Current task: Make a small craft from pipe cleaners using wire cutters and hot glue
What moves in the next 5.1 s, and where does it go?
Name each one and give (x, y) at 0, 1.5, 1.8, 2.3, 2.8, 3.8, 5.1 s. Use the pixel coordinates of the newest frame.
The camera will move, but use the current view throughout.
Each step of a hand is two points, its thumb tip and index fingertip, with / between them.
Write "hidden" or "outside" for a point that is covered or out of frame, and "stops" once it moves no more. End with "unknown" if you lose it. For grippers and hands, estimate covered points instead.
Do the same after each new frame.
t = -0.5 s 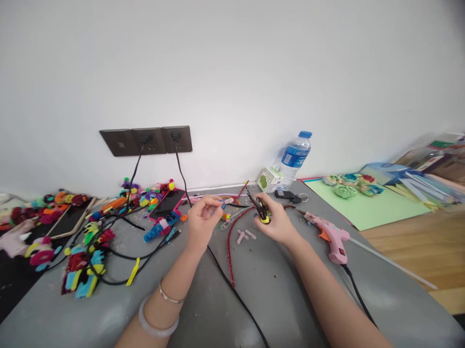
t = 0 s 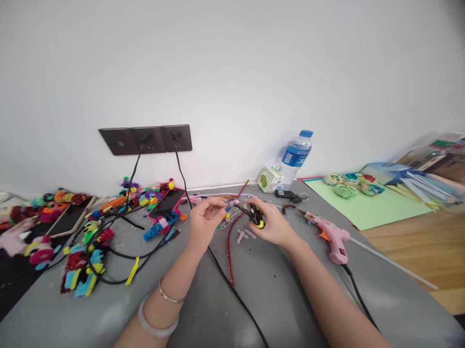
black and yellow wire cutters: (253, 214) (254, 214) (255, 214) (255, 213) (254, 214) (264, 202) (266, 220)
left hand: (228, 206)/(226, 206) (232, 209)/(223, 205) (232, 209)/(226, 206) (232, 206)/(225, 204) (231, 207)/(225, 204) (230, 212)/(235, 211) (225, 213)/(227, 215)
right hand: (253, 223)/(245, 210) (253, 223)/(246, 212) (253, 223)/(245, 210) (254, 223)/(246, 211) (253, 222)/(245, 211) (258, 207)/(260, 194) (264, 201)/(262, 193)

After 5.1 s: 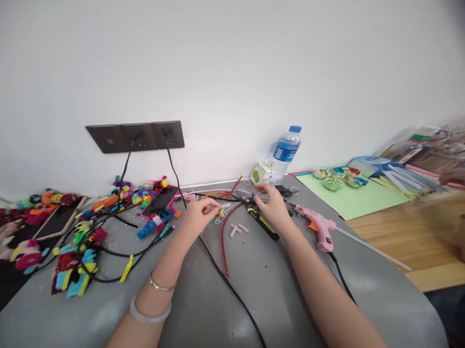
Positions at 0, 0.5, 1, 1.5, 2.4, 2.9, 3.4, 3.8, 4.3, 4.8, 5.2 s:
black and yellow wire cutters: (257, 214) (258, 212) (258, 212) (255, 207) (294, 181) (265, 193) (247, 206) (248, 210) stops
short pink pipe cleaner piece: (224, 206) (230, 226) (234, 210) hidden hidden hidden hidden hidden hidden hidden hidden
left hand: (217, 209)/(219, 211) (225, 225)/(232, 228) (227, 219)/(236, 215) (205, 202)/(211, 198) (178, 184)/(181, 181) (169, 191)/(169, 182) (178, 200)/(181, 197) (190, 201)/(195, 197) (193, 204)/(193, 202) (191, 199)/(193, 199) (184, 194)/(187, 195)
right hand: (256, 196)/(254, 189) (250, 200)/(246, 195) (244, 208)/(239, 210) (248, 211)/(251, 197) (301, 173)/(273, 173) (270, 182)/(262, 180) (246, 206)/(248, 198) (245, 208)/(247, 200) stops

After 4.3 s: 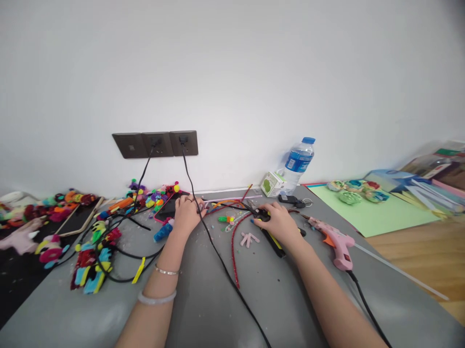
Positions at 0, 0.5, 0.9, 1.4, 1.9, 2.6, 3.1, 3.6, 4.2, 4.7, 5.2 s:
left hand: (204, 210)/(203, 208) (202, 205)/(203, 205) (195, 199)/(198, 200) (169, 189)/(174, 191) (237, 215)/(240, 220) (240, 217)/(241, 219) (237, 215)/(238, 218) (234, 215)/(239, 217) (237, 214)/(240, 216) stops
right hand: (256, 219)/(257, 211) (255, 219)/(257, 210) (255, 218)/(257, 210) (261, 208)/(258, 203) (250, 213)/(249, 212) (245, 218)/(247, 218) (246, 219)/(248, 220) (246, 219)/(249, 222) (249, 213)/(249, 216) stops

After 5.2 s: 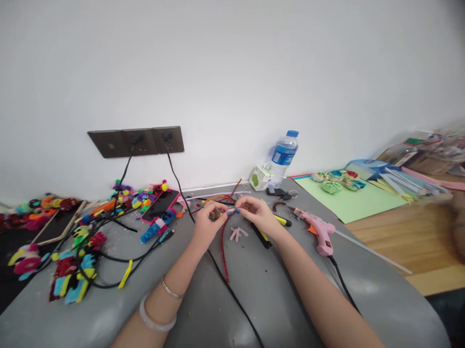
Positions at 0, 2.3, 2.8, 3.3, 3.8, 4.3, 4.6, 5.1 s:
short pink pipe cleaner piece: hidden (233, 233) (233, 233) (234, 232) (230, 215) (231, 215) (230, 215) (229, 212)

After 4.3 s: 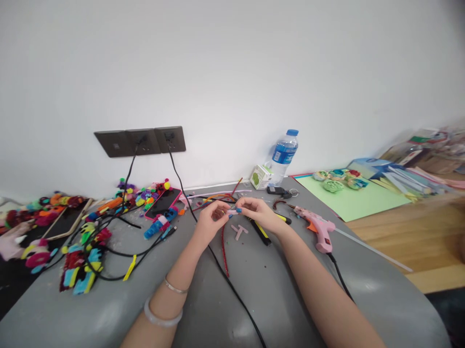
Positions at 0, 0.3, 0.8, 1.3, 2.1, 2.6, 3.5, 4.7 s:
short pink pipe cleaner piece: (234, 211) (233, 211) (233, 207) (234, 209) (237, 208) (235, 212) (243, 197) (241, 198)
short pink pipe cleaner piece: (231, 213) (230, 212) (230, 209) (231, 212) (236, 225) (235, 230) hidden hidden
left hand: (228, 215)/(229, 210) (228, 215)/(230, 211) (229, 212)/(227, 209) (230, 213)/(230, 211) (231, 226)/(236, 224) (224, 222)/(231, 218) (233, 230)/(237, 230) (167, 199)/(163, 191)
right hand: (237, 209)/(238, 211) (236, 209)/(238, 211) (238, 208)/(236, 207) (236, 208)/(237, 210) (242, 207)/(243, 208) (240, 210)/(239, 213) (249, 200)/(245, 198) (243, 198)/(245, 200)

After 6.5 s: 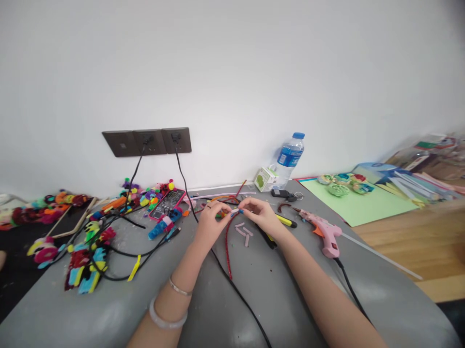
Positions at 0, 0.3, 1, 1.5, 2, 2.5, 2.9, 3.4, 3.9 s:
pink hot glue gun: (325, 229) (325, 229) (325, 229) (326, 229) (329, 233) (282, 229) (274, 235) (268, 233) (269, 232)
right hand: (240, 209)/(239, 210) (239, 209)/(239, 211) (293, 195)/(293, 200) (317, 238)/(329, 254) (316, 245)/(314, 249) (272, 242)/(262, 233) (263, 247)/(257, 248) (258, 248)/(257, 258) (256, 248)/(260, 260)

